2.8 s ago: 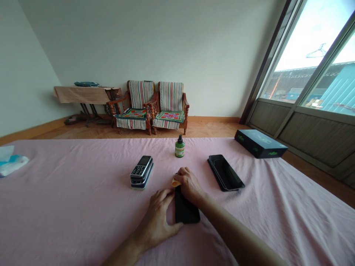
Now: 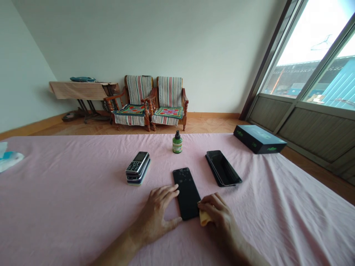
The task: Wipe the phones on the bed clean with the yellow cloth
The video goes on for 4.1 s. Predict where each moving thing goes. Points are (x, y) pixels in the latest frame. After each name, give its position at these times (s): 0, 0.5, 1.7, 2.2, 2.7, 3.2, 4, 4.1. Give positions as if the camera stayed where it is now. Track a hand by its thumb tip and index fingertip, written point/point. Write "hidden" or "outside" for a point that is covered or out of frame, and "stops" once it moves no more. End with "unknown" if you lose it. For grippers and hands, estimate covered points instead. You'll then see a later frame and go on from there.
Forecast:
yellow cloth: (204, 217) (201, 222) (197, 220) (200, 211) (198, 198) (192, 178) (189, 169) (189, 170)
right hand: (208, 214)/(195, 212) (206, 216)/(196, 218) (203, 217)/(195, 217) (208, 215)/(197, 211) (205, 200)/(195, 200) (197, 180)/(189, 181) (193, 170)/(186, 171) (193, 170)/(185, 171)

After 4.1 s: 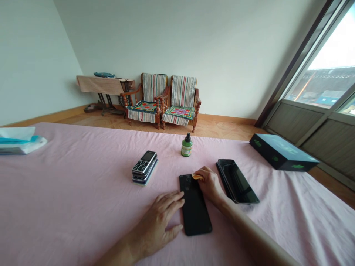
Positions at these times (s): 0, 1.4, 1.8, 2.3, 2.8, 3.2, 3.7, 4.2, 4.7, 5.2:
black smartphone: (194, 202) (194, 203) (194, 203) (189, 202) (179, 194) (179, 197) (179, 200) (181, 197) stops
yellow cloth: (197, 177) (209, 205) (206, 202) (211, 205) (197, 177) (191, 168) (185, 198) (191, 187) (190, 192) (194, 168)
left hand: (179, 226)/(189, 203) (180, 227)/(190, 210) (183, 235)/(191, 213) (183, 235)/(189, 202) (174, 222)/(179, 190) (172, 222)/(180, 192) (172, 223)/(181, 193) stops
right hand: (201, 177)/(193, 177) (206, 206)/(200, 208) (200, 202)/(198, 206) (199, 203)/(197, 204) (190, 176)/(188, 177) (191, 168)/(184, 165) (187, 193)/(177, 187) (191, 189)/(182, 185) (190, 189)/(182, 185) (196, 169)/(187, 166)

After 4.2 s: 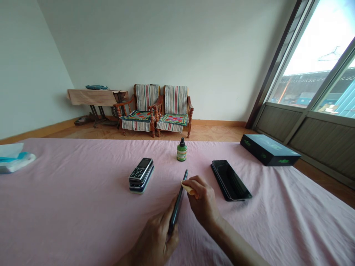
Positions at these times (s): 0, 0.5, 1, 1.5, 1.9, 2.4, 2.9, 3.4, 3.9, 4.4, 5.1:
yellow cloth: (188, 189) (187, 194) (190, 171) (189, 187) (189, 188) (187, 195) (188, 191) (187, 197) (188, 193) (185, 203) (191, 197)
left hand: (172, 227)/(179, 196) (172, 227)/(179, 195) (174, 226)/(180, 196) (174, 227)/(182, 199) (174, 225)/(182, 197) (173, 226)/(181, 196) (173, 226)/(181, 195) (173, 226)/(181, 197) (173, 226)/(181, 197) (174, 225)/(183, 199) (166, 220)/(179, 202)
right hand: (188, 190)/(179, 187) (187, 191)/(179, 187) (192, 171)/(183, 170) (192, 185)/(182, 177) (192, 187)/(182, 181) (192, 192)/(180, 184) (191, 193)/(180, 185) (191, 197)/(180, 187) (192, 196)/(181, 189) (189, 202)/(177, 193) (194, 198)/(183, 189)

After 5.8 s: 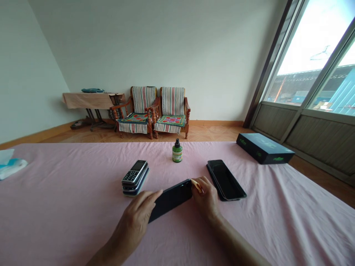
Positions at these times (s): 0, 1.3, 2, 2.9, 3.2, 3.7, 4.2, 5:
yellow cloth: (197, 186) (193, 187) (195, 189) (194, 192) (194, 192) (198, 197) (200, 207) (194, 201)
left hand: (153, 204)/(163, 191) (153, 213)/(169, 193) (155, 213)/(169, 193) (158, 209)/(169, 189) (158, 210)/(169, 190) (161, 208)/(167, 188) (157, 216)/(168, 189) (170, 197)/(177, 199)
right hand: (196, 186)/(188, 184) (195, 188)/(185, 181) (195, 187)/(190, 194) (195, 191)/(189, 193) (196, 195)/(192, 201) (193, 194)/(194, 198) (188, 192)/(192, 200) (190, 186)/(190, 195)

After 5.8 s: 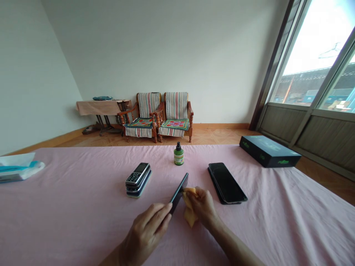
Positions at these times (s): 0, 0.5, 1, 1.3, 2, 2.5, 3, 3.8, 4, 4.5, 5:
black smartphone: (177, 197) (183, 196) (178, 195) (178, 194) (175, 194) (177, 195) (178, 187) (180, 196) (181, 196) (174, 195) (165, 199)
yellow cloth: (190, 205) (199, 182) (188, 178) (188, 182) (182, 186) (183, 178) (183, 201) (188, 221) (188, 221) (192, 217) (191, 217)
left hand: (166, 216)/(175, 207) (176, 225)/(184, 211) (178, 225)/(183, 209) (177, 223)/(182, 207) (175, 220)/(178, 205) (176, 221)/(180, 207) (177, 220)/(181, 207) (185, 232)/(188, 200) (179, 225)/(189, 199) (186, 222)/(185, 197) (186, 215)/(184, 197)
right hand: (187, 190)/(186, 198) (198, 173)/(195, 176) (186, 171)/(181, 170) (185, 177)/(182, 173) (181, 184)/(173, 182) (184, 177)/(176, 174) (182, 200)/(171, 194) (188, 217)/(175, 209) (189, 217)/(177, 211) (189, 216)/(180, 211) (188, 216)/(181, 211)

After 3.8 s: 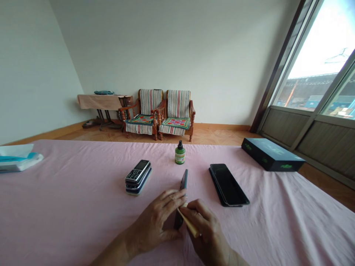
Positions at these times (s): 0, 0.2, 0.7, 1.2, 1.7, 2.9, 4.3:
black smartphone: (181, 196) (182, 196) (175, 195) (165, 199) (156, 201) (175, 200) (175, 197)
yellow cloth: (189, 223) (189, 222) (193, 219) (193, 219) (194, 210) (204, 204) (201, 211)
left hand: (185, 234)/(190, 201) (178, 226)/(190, 200) (186, 223)/(186, 197) (187, 217)/(185, 198) (176, 203)/(172, 199) (171, 215)/(175, 207) (171, 211)/(177, 204)
right hand: (189, 219)/(176, 210) (190, 218)/(177, 212) (190, 218)/(181, 212) (189, 218)/(182, 212) (193, 207)/(185, 206) (205, 199)/(200, 189) (201, 211)/(192, 199)

